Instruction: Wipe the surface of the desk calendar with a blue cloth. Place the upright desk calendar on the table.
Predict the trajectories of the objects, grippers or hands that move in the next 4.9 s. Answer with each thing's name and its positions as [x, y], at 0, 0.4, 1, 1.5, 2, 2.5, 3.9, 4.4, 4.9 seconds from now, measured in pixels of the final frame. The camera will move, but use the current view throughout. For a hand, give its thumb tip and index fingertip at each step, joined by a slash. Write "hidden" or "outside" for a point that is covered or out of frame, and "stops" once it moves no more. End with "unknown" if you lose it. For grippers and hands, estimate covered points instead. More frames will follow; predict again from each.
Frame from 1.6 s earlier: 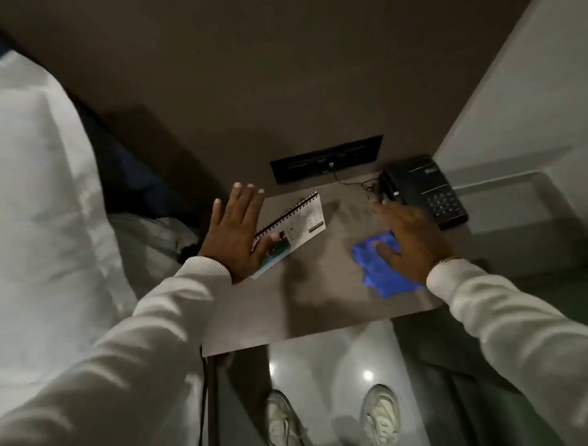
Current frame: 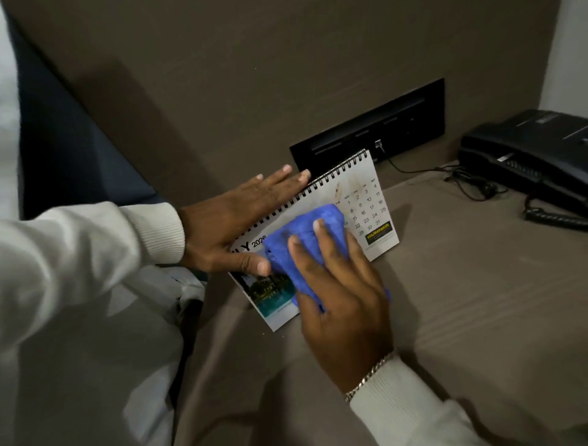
spiral-bound desk calendar: [312, 237] [304, 239] [292, 231] [297, 230] [296, 231] [296, 230] [295, 234] [297, 228] [302, 235]
blue cloth: [308, 248] [326, 235] [278, 234] [299, 222] [312, 202] [305, 233] [357, 221] [283, 313] [476, 266]
left hand: [280, 263]/[302, 176] [277, 255]/[301, 175] [249, 254]/[292, 185] [268, 243]/[289, 168] [268, 245]/[291, 168] [268, 246]/[292, 170] [270, 250]/[298, 173] [270, 245]/[294, 171] [267, 211]/[277, 171]
right hand: [304, 283]/[297, 238] [315, 266]/[322, 226] [276, 266]/[276, 225] [298, 253]/[300, 213] [310, 226]/[316, 189] [302, 251]/[307, 215] [371, 230]/[368, 216] [270, 332]/[265, 313] [507, 302]/[472, 265]

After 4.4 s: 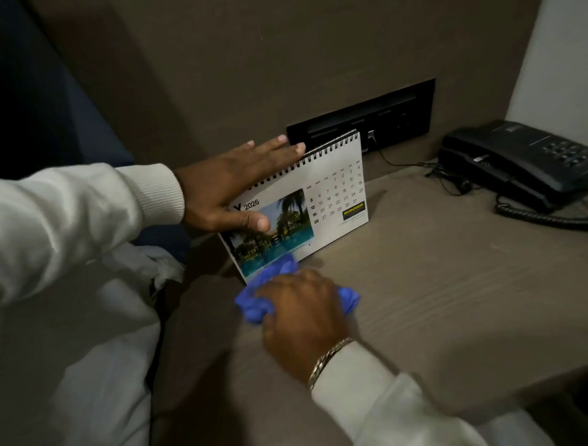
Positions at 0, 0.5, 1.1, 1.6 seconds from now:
spiral-bound desk calendar: [296, 206] [300, 214] [306, 219] [314, 209]
blue cloth: [280, 290] [466, 246] [503, 257] [503, 257]
left hand: [274, 219]/[298, 148] [274, 183]/[281, 145] [159, 211]/[187, 240] [186, 166]/[222, 192]
right hand: [264, 309]/[258, 292] [486, 280]/[460, 247] [382, 127]/[379, 152] [373, 111]/[371, 143]

